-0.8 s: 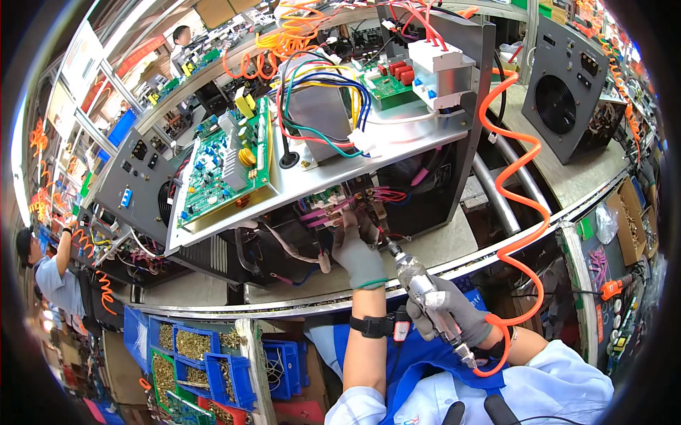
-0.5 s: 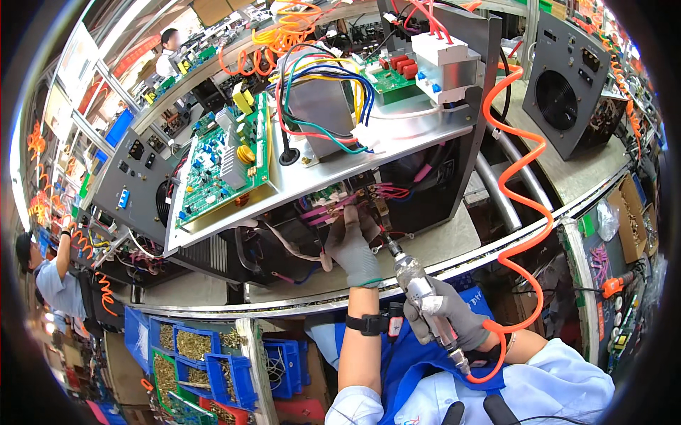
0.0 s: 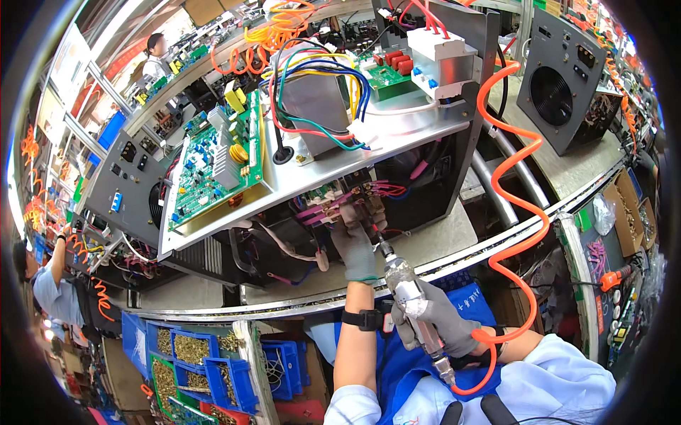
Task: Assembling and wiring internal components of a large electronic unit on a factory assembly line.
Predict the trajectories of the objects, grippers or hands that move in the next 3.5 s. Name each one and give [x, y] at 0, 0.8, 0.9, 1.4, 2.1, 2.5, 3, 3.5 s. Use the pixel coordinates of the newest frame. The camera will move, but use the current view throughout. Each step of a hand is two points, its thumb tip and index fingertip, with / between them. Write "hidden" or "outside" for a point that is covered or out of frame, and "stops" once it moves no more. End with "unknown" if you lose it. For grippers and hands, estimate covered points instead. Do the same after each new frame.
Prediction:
silver pneumatic screwdriver with orange coiled hose: [412, 303] [415, 304] [429, 304] [450, 242] [463, 251] stops
left hand: [348, 210]/[361, 204] [344, 206]/[351, 209] [342, 211]/[345, 213] [324, 215]/[325, 222] [337, 237]/[334, 232] [342, 222]/[330, 220] [334, 221]/[330, 215] [340, 225]/[341, 212]
right hand: [407, 308]/[395, 295] [406, 316]/[400, 293] [414, 322]/[410, 293] [447, 264]/[455, 229] [447, 185]/[446, 158] [449, 182]/[447, 149] [444, 177]/[446, 156] [455, 172]/[455, 147]

